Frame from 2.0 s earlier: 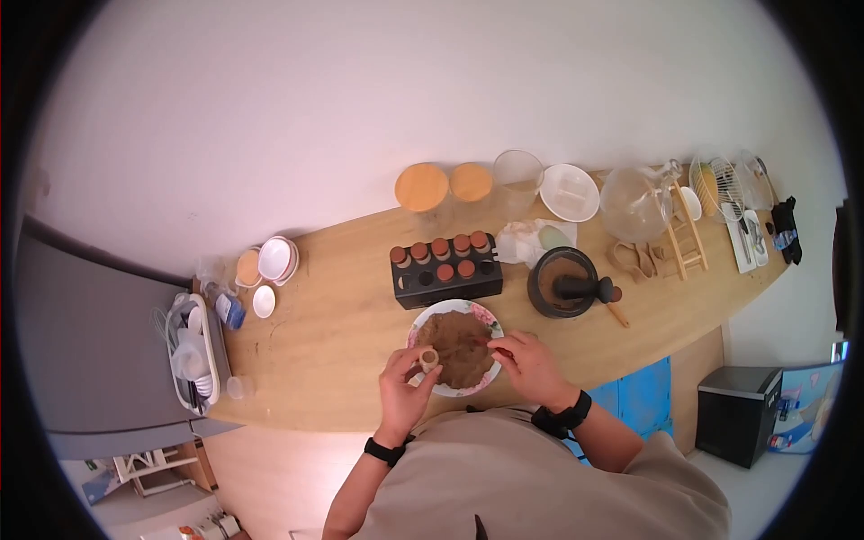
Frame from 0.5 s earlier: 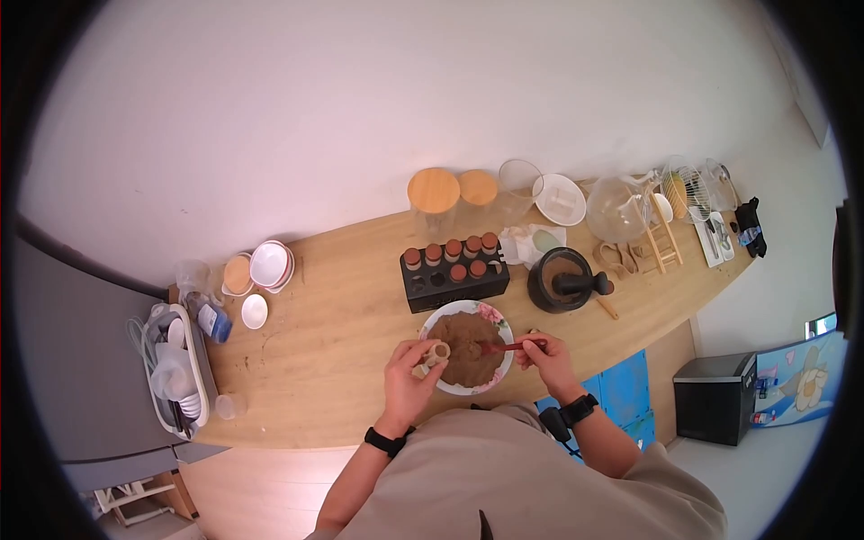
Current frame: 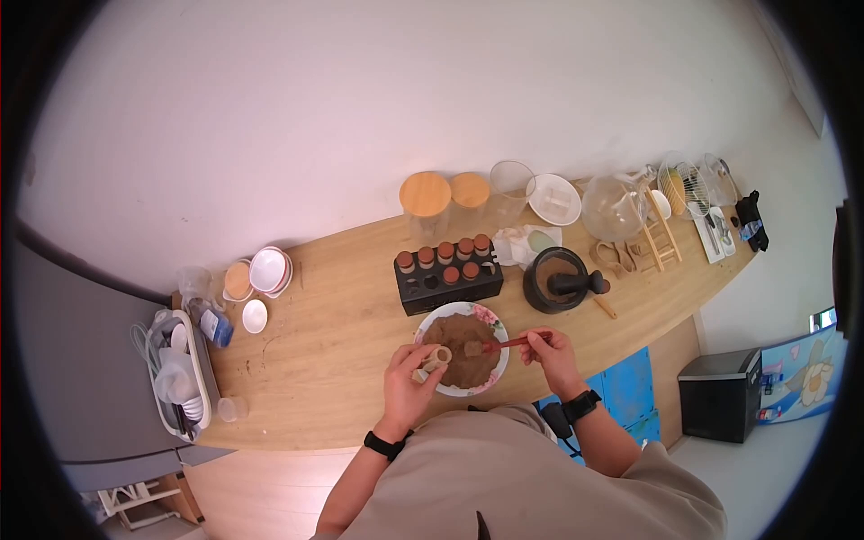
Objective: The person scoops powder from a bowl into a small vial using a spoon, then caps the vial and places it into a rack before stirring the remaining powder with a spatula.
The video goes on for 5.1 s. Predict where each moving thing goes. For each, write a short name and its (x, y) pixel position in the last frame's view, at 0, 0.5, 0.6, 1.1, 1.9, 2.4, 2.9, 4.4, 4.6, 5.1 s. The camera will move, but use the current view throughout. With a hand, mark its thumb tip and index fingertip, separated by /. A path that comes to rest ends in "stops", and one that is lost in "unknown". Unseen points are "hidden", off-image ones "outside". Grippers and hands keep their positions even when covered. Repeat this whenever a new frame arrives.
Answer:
small glass vial: (433, 362) (442, 362) (442, 362) (442, 362) (440, 361) (441, 362) (441, 362) (448, 357) stops
small red spatula: (506, 344) (512, 341) (512, 341) (510, 341) (507, 341) (508, 342) (508, 344) (470, 356) (486, 343) (496, 346)

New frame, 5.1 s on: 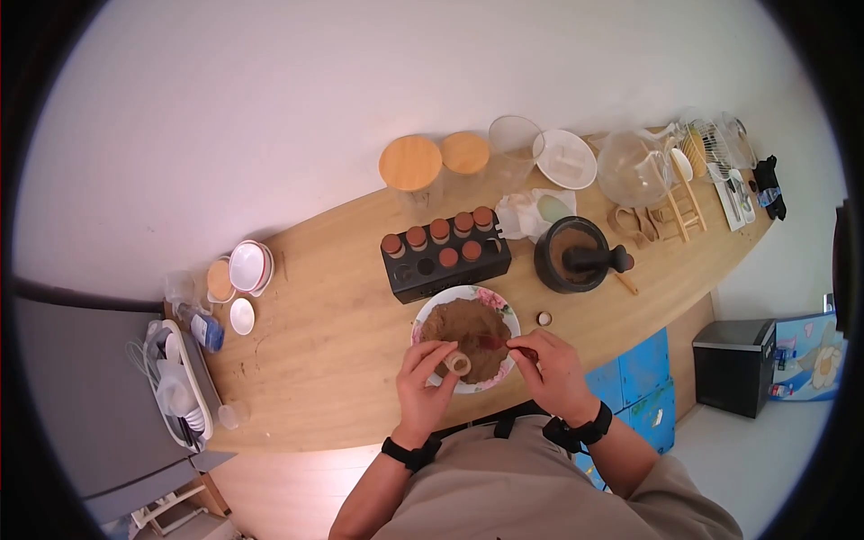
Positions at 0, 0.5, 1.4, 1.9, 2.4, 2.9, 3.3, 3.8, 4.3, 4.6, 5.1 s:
small glass vial: (454, 363) (435, 368) (419, 373) (435, 372) (452, 363) (454, 353) (460, 350) (462, 349) (464, 354) (450, 364) (436, 360)
small red spatula: (505, 346) (514, 340) (518, 341) (534, 344) (537, 355) (530, 351) (512, 364) (494, 383) (524, 361) (520, 348) (512, 340)
left hand: (458, 366)/(454, 342) (445, 369)/(436, 347) (437, 376)/(427, 357) (446, 376)/(440, 356) (452, 372)/(451, 351) (454, 363)/(454, 341) (457, 361)/(458, 338) (467, 359)/(463, 338) (477, 367)/(472, 343) (464, 368)/(458, 344) (452, 367)/(448, 344)
right hand: (514, 355)/(514, 346) (523, 348)/(522, 338) (533, 339)/(527, 337) (567, 334)/(553, 333) (568, 348)/(557, 344) (554, 351)/(547, 342) (523, 379)/(523, 368) (493, 407)/(490, 396) (525, 382)/(529, 366) (526, 361)/(527, 351) (516, 350)/(517, 340)

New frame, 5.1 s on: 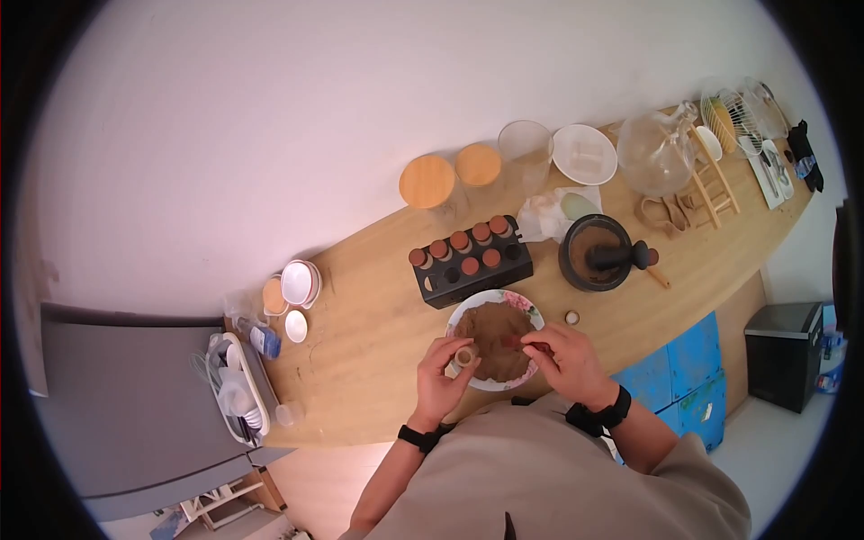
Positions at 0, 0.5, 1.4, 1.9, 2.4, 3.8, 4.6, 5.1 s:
small glass vial: (460, 360) (465, 363) (468, 365) (408, 353) (411, 355) (459, 357) (471, 354) (472, 353)
small red spatula: (524, 343) (530, 343) (524, 346) (511, 350) (529, 333) (547, 330) (540, 343) (531, 352)
left hand: (476, 367)/(471, 346) (478, 366)/(470, 346) (478, 367)/(473, 347) (422, 351)/(410, 339) (426, 356)/(416, 342) (467, 361)/(464, 340) (473, 362)/(471, 340) (472, 362)/(472, 339)
right hand: (527, 352)/(528, 343) (533, 349)/(533, 342) (532, 352)/(530, 344) (520, 356)/(516, 349) (538, 336)/(537, 329) (573, 317)/(560, 320) (563, 336)/(554, 332) (542, 355)/(538, 345)

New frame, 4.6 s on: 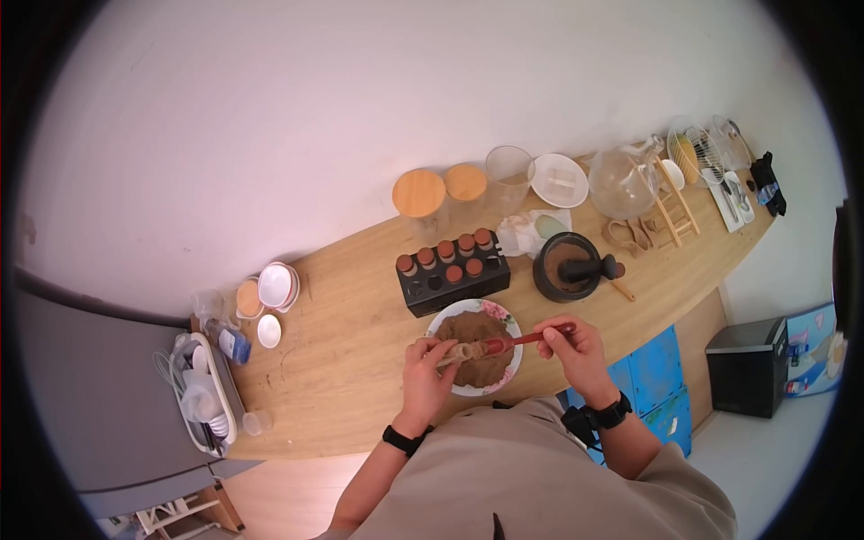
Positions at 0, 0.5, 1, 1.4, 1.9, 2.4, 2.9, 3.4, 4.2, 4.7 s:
small glass vial: (454, 356) (455, 355) (457, 354) (458, 354) (455, 356) (458, 354) (451, 361) (432, 365) (448, 362) (460, 361)
small red spatula: (525, 339) (519, 344) (514, 347) (513, 350) (502, 366) (535, 347) (529, 350) (527, 352) (528, 347) (531, 346)
right hand: (546, 331)/(537, 329) (530, 346)/(526, 337) (524, 354)/(523, 344) (523, 359)/(520, 348) (510, 389)/(506, 374) (548, 366)/(544, 351) (539, 357)/(537, 348) (539, 350)/(535, 347) (548, 338)/(539, 339) (555, 341)/(546, 337)

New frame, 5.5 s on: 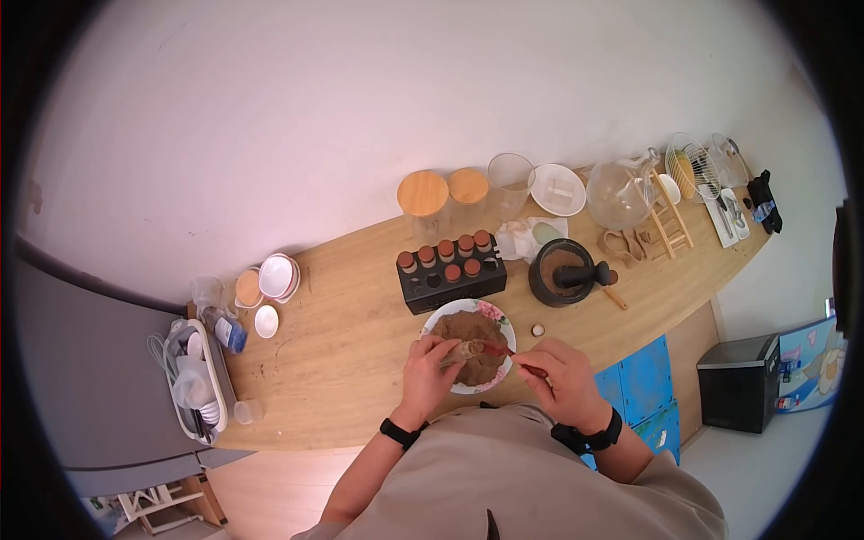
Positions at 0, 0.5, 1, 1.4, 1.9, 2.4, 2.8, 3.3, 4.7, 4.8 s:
small glass vial: (462, 352) (464, 356) (453, 352) (432, 352) (386, 357) (390, 357) (385, 355) (385, 357) (427, 359) (431, 359)
small red spatula: (512, 355) (529, 345) (527, 347) (525, 346) (517, 349) (505, 346) (509, 348) (506, 347) (528, 347) (528, 347)
left hand: (459, 362)/(458, 342) (469, 366)/(468, 343) (459, 364)/(458, 343) (448, 361)/(443, 341) (399, 359)/(390, 349) (402, 357)/(392, 345) (397, 355)/(386, 344) (398, 359)/(387, 347) (443, 364)/(435, 347) (445, 364)/(438, 346)
right hand: (522, 372)/(519, 357) (539, 362)/(536, 349) (536, 358)/(536, 346) (533, 358)/(531, 346) (530, 359)/(526, 349) (517, 356)/(513, 346) (520, 356)/(516, 348) (518, 357)/(516, 349) (550, 348)/(549, 335) (543, 341)/(541, 327)

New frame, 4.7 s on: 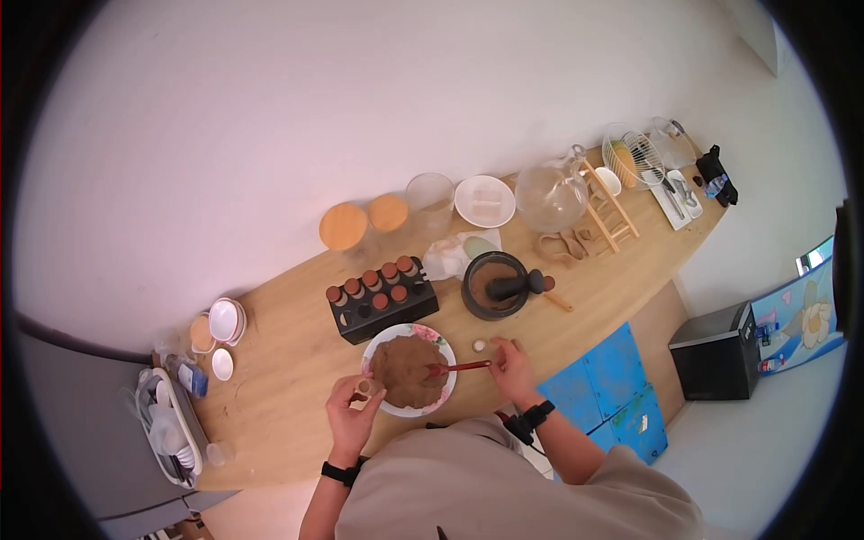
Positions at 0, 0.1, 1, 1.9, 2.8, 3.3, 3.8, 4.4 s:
small glass vial: (365, 389) (368, 388) (379, 383) (395, 391) (385, 394) (383, 384) (387, 387) (413, 385)
brown vial cap: (479, 346) (479, 346) (386, 375) (391, 398) (391, 392) (402, 380) (400, 378) (433, 379)
left hand: (381, 392)/(371, 376) (384, 392)/(373, 375) (395, 390)/(385, 364) (392, 402)/(391, 382) (396, 405)/(392, 380) (381, 397)/(375, 375) (383, 395)/(381, 374) (389, 389)/(389, 363)
right hand: (493, 362)/(490, 349) (484, 356)/(480, 343) (391, 390)/(376, 363) (381, 418)/(400, 394) (385, 408)/(393, 378) (392, 388)/(404, 373) (390, 388)/(403, 376) (426, 390)/(432, 372)

